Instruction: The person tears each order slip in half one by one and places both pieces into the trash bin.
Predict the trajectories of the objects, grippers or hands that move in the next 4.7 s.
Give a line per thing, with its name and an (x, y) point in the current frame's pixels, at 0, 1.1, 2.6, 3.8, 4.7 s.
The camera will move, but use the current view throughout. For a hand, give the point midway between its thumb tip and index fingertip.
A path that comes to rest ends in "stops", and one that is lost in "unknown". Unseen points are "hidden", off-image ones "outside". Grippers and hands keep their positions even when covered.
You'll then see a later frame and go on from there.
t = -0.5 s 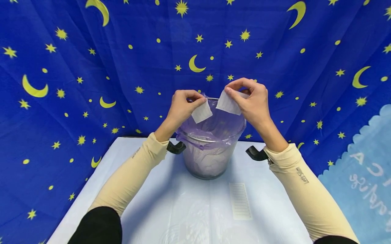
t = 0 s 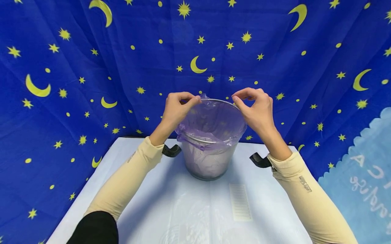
left hand: (199, 99) (178, 104) (171, 130) (178, 151) (179, 166)
right hand: (232, 96) (247, 105) (255, 139) (246, 160) (240, 173)

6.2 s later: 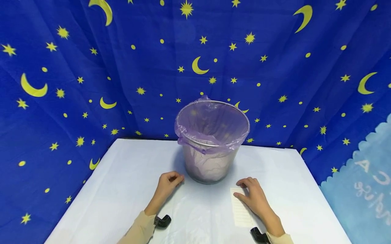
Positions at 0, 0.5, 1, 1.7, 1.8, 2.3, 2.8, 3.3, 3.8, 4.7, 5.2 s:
white lined order slip: (243, 207) (242, 207) (229, 201) (224, 199) (220, 202) (204, 207) (200, 200) (200, 200) (204, 205) (207, 196) (210, 188)
left hand: (182, 179) (182, 179) (182, 179) (182, 179) (182, 180) (184, 182) (192, 189) (195, 192) (200, 197) (204, 187) (206, 177)
right hand: (234, 189) (235, 190) (238, 190) (233, 195) (230, 196) (215, 204) (212, 203) (209, 203) (206, 199) (210, 188) (212, 179)

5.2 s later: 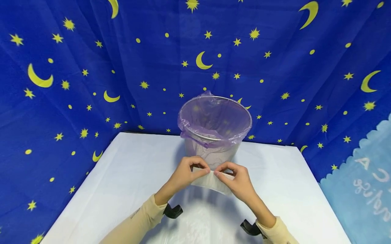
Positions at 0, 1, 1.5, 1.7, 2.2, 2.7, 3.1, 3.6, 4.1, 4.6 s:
white lined order slip: (211, 181) (218, 167) (218, 163) (219, 162) (219, 150) (220, 141) (218, 132) (218, 125) (218, 118) (220, 117)
left hand: (208, 171) (215, 160) (215, 154) (215, 151) (216, 139) (217, 130) (216, 122) (216, 113) (216, 105) (219, 106)
right hand: (214, 173) (222, 160) (222, 156) (222, 153) (223, 141) (223, 132) (220, 122) (220, 114) (220, 106) (224, 107)

